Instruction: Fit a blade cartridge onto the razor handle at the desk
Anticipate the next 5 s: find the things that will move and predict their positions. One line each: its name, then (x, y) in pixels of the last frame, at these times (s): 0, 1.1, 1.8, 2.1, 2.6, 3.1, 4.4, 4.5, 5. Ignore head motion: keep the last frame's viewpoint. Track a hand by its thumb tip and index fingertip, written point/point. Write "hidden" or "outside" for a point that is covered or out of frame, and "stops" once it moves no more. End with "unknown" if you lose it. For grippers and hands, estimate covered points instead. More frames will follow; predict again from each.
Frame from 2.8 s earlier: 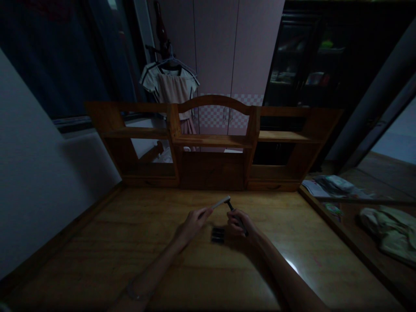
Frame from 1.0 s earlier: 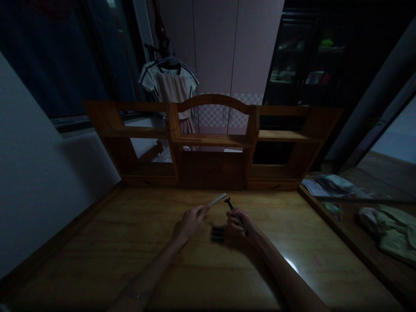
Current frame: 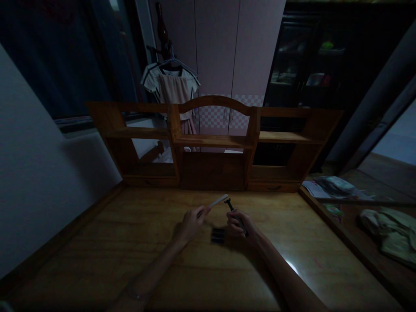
white toothbrush: (211, 206) (211, 207) (211, 207) (210, 207) (210, 206) (211, 207) (209, 208) (209, 210) (201, 207)

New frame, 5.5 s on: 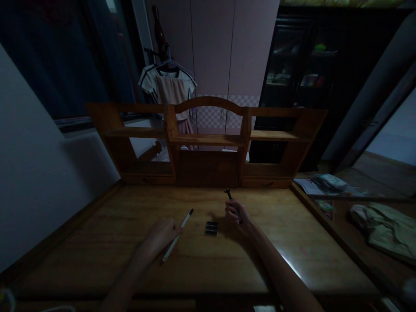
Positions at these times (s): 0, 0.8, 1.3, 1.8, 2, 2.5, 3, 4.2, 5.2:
black razor handle: (234, 206) (235, 206) (235, 206) (236, 205) (234, 205) (233, 205) (233, 205) (224, 211) (221, 213)
dark razor blade cartridge: (211, 228) (211, 228) (214, 228) (213, 205) (208, 200) (205, 199) (206, 200) (210, 204) (212, 207)
left hand: (182, 227)/(174, 237) (213, 235)/(215, 226) (211, 230)/(213, 225) (211, 209)/(211, 209) (206, 201)/(205, 202) (203, 200)/(203, 200) (204, 201)/(203, 203) (207, 205)/(211, 198) (209, 208)/(213, 200)
right hand: (229, 202)/(235, 211) (230, 202)/(236, 210) (230, 201)/(237, 209) (234, 196)/(236, 208) (236, 193)/(234, 208) (231, 195)/(233, 209) (232, 194)/(233, 210) (222, 202)/(220, 216) (217, 207)/(221, 218)

